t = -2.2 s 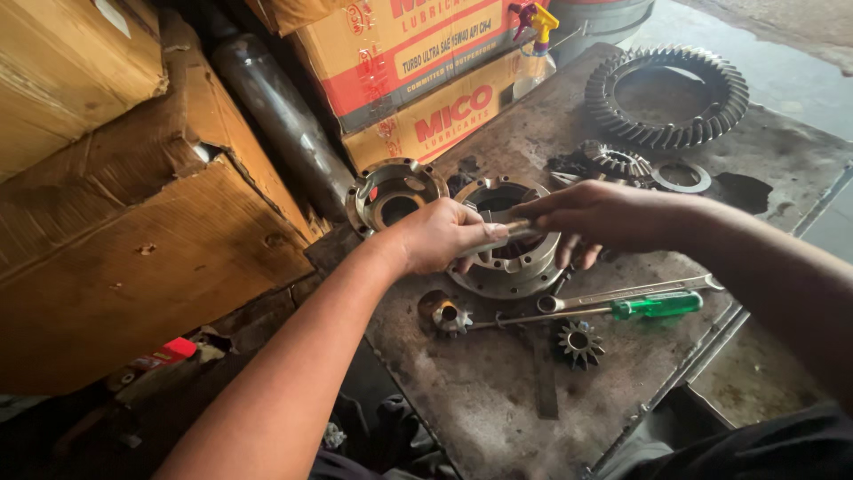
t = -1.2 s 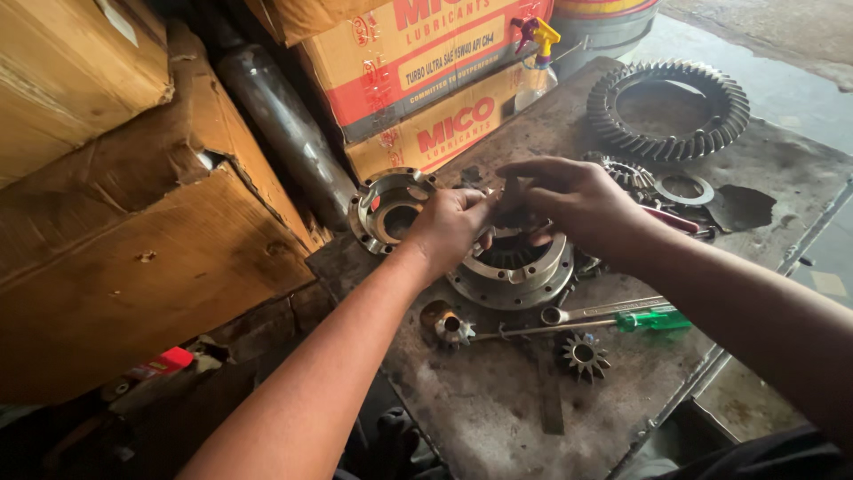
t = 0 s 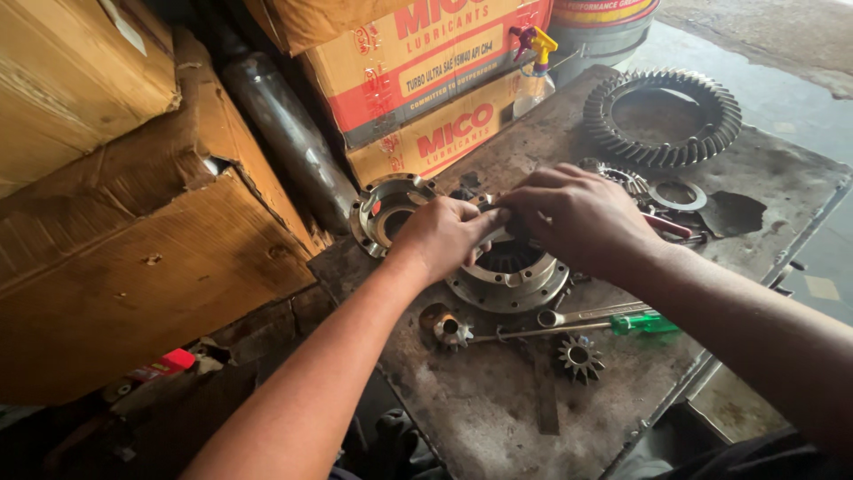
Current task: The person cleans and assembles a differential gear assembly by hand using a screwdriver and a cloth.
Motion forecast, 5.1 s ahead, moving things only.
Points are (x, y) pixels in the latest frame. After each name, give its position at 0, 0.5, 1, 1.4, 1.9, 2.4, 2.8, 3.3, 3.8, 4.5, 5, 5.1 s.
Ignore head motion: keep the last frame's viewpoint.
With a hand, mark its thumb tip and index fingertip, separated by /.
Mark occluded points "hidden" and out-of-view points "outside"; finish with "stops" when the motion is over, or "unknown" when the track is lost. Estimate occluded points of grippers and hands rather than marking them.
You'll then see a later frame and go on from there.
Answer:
steel differential cross shaft: (490, 224) (508, 242) (514, 248) (508, 243) (514, 230) (514, 227) (515, 214) (511, 214) (523, 222) (520, 224) (511, 223) (505, 207)
small piece of dark emery paper: (522, 224) hidden hidden hidden hidden hidden hidden hidden (541, 235) hidden hidden hidden
left hand: (507, 215)/(481, 247) (517, 237)/(499, 241) (526, 247)/(502, 267) (512, 254)/(488, 239) (506, 232)/(511, 252) (500, 244)/(491, 227) (495, 235)/(488, 202) (490, 214)/(496, 237) (498, 238)/(484, 225) (485, 224)/(485, 216) (480, 202)/(479, 242) (469, 188)/(473, 219)
right hand: (514, 215)/(500, 202) (525, 263)/(504, 232) (528, 256)/(521, 246) (523, 264)/(544, 263) (536, 234)/(534, 228) (548, 239)/(556, 236) (542, 237)/(561, 235) (548, 212)/(561, 205) (539, 241)/(550, 233) (525, 262)/(551, 271) (553, 222)/(556, 216) (532, 226)/(537, 215)

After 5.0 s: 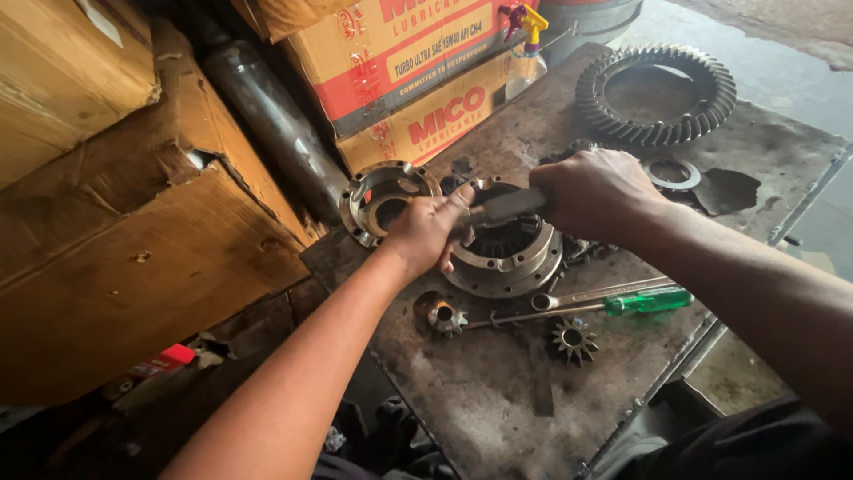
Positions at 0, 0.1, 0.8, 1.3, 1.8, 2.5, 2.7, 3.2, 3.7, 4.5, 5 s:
steel differential cross shaft: (501, 208) (495, 192) (441, 180) (467, 208) (462, 212) (468, 222) (463, 221) (452, 228) (456, 236) (456, 236) (445, 234)
small piece of dark emery paper: hidden hidden hidden hidden hidden (528, 193) (505, 199) (489, 236) stops
left hand: (470, 187)/(470, 228) (457, 173)/(463, 206) (427, 160)/(444, 170) (483, 217)/(460, 203) (463, 230)/(448, 207) (483, 238)/(463, 217) (479, 236)/(458, 217) (465, 247)/(450, 222) (469, 254)/(449, 234) (463, 256)/(454, 223) (455, 253)/(444, 220)
right hand: (543, 206)/(547, 200) (523, 211)/(528, 200) (496, 252)/(514, 248) (526, 172)/(520, 157) (495, 214)/(480, 185) (509, 198)/(518, 195) (503, 205)/(499, 182) (491, 242)/(480, 219) (508, 233)/(489, 216) (494, 242)/(493, 229) (499, 235)/(488, 212)

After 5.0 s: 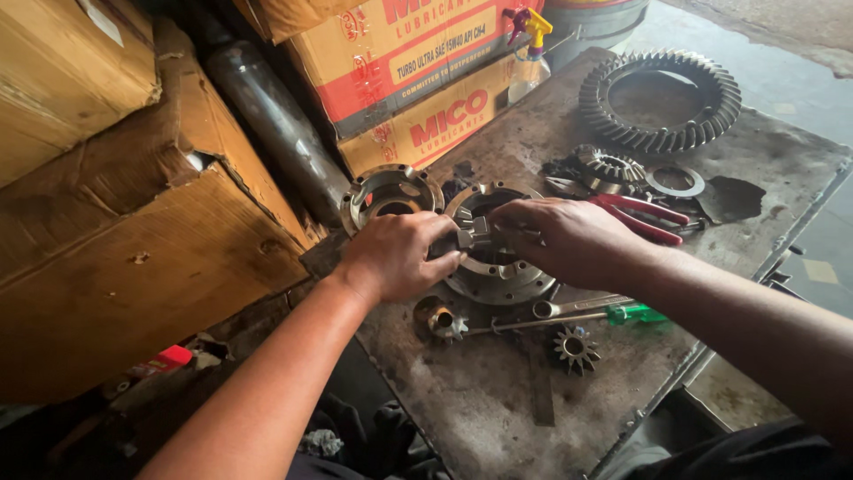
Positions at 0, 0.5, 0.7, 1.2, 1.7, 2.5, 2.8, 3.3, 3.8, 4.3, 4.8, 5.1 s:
left hand: (460, 258)/(450, 224) (461, 261)/(450, 235) (460, 260)/(449, 232) (466, 265)/(454, 240) (468, 271)/(462, 234) (466, 261)/(457, 233) (464, 257)/(457, 241) (473, 262)/(463, 247) (469, 240)/(470, 253) (475, 240)/(478, 251) (481, 243)/(471, 255) (466, 243)/(462, 262)
right hand: (506, 240)/(494, 217) (494, 249)/(497, 231) (487, 253)/(489, 237) (507, 226)/(499, 213) (489, 253)/(484, 237) (481, 268)/(472, 229) (494, 259)/(469, 231) (491, 254)/(483, 239) (499, 247)/(493, 229) (500, 248)/(491, 229) (499, 245)/(501, 242) (493, 270)/(494, 249)

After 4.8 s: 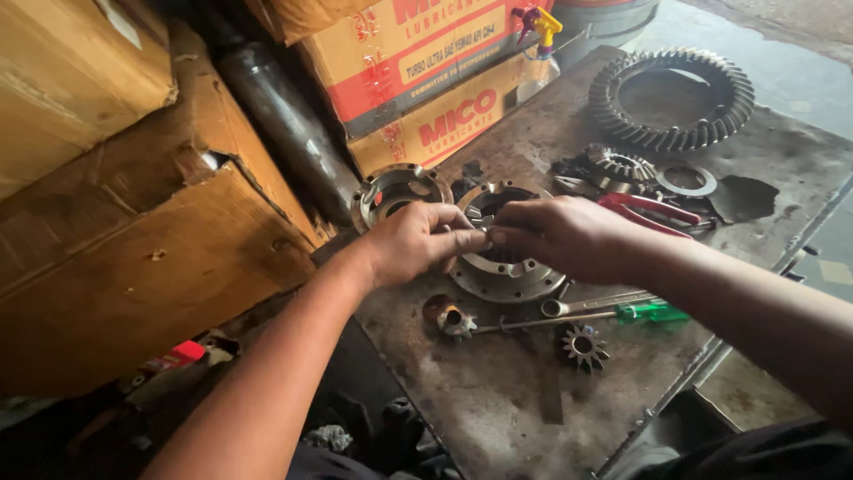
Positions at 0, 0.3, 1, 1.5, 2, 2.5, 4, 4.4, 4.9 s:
steel differential cross shaft: (464, 237) (462, 247) (494, 232) (490, 228) (497, 215) (506, 227) (496, 239) (499, 226) (495, 222)
left hand: (484, 240)/(473, 252) (469, 240)/(465, 259) (483, 253)/(473, 231) (483, 264)/(464, 228) (486, 248)/(470, 228) (502, 230)/(495, 247) (488, 232)/(476, 267) (493, 247)/(481, 214) (493, 245)/(477, 210)
right hand: (502, 242)/(503, 238) (496, 267)/(496, 245) (524, 237)/(536, 230) (510, 235)/(529, 224) (516, 222)/(533, 210) (514, 208)/(537, 206) (514, 212)/(535, 210) (531, 223)/(534, 216) (522, 224)/(534, 215)

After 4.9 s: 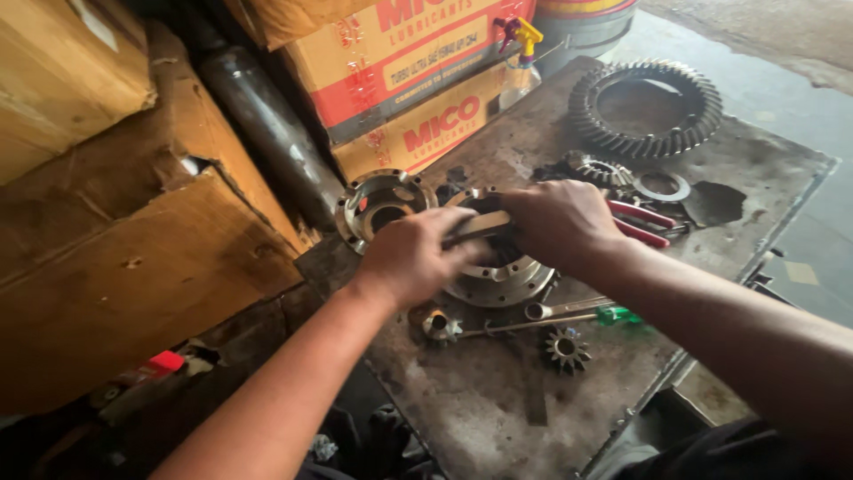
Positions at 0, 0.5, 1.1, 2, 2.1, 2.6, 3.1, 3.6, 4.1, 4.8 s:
steel differential cross shaft: (482, 225) (487, 229) (490, 227) (458, 213) (463, 216) (466, 216) (468, 249) (462, 244) (465, 233) (465, 219)
small piece of dark emery paper: hidden hidden hidden hidden hidden hidden (485, 224) (528, 216) (505, 235) (503, 217)
left hand: (481, 248)/(464, 214) (487, 254)/(475, 236) (480, 251)/(467, 215) (441, 202)/(447, 231) (442, 211)/(449, 230) (441, 206)/(437, 233) (490, 266)/(484, 269) (479, 263)/(460, 249) (482, 252)/(464, 227) (485, 233)/(466, 204)
right hand: (510, 228)/(521, 219) (508, 223)/(526, 219) (517, 231)/(527, 225) (484, 239)/(476, 184) (498, 222)/(479, 194) (507, 215)/(491, 208) (484, 232)/(475, 215) (520, 201)/(511, 192) (513, 232)/(494, 205) (513, 220)/(489, 198)

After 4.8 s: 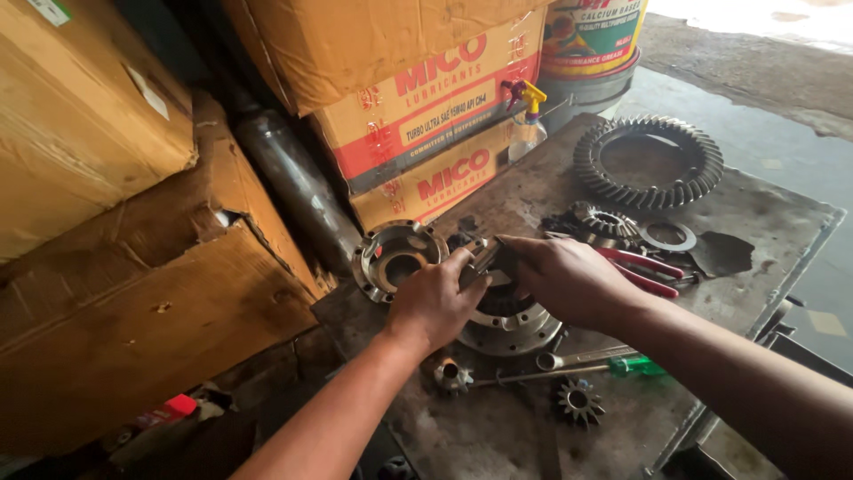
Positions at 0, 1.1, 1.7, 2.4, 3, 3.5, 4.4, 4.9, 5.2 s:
steel differential cross shaft: (472, 268) (447, 283) (457, 303) (526, 411) (497, 412) stops
small piece of dark emery paper: (507, 263) (514, 368) (513, 443) stops
small bevel spider gear: (578, 400) (578, 400) (568, 399) (573, 373) (481, 293) (445, 272) (481, 248) (485, 274) (476, 285)
dark greasy rag: (594, 294) (594, 294) (594, 294) (594, 294) (589, 291) (588, 290) (507, 243) (512, 259) (498, 245)
left hand: (490, 278)/(472, 250) (455, 278)/(461, 294) (473, 314)/(457, 300) (496, 429)/(496, 407) (456, 248)/(513, 284) (427, 238)/(473, 251) (497, 228)/(492, 225) (487, 229)/(486, 238) (465, 228)/(482, 273)
right hand: (516, 266)/(493, 246) (526, 361)/(512, 363) (568, 412)/(585, 378) (570, 397)/(602, 394) (502, 306)/(498, 249) (589, 279)/(589, 263) (485, 249)/(486, 217) (492, 270)/(491, 236) (504, 247)/(494, 194)

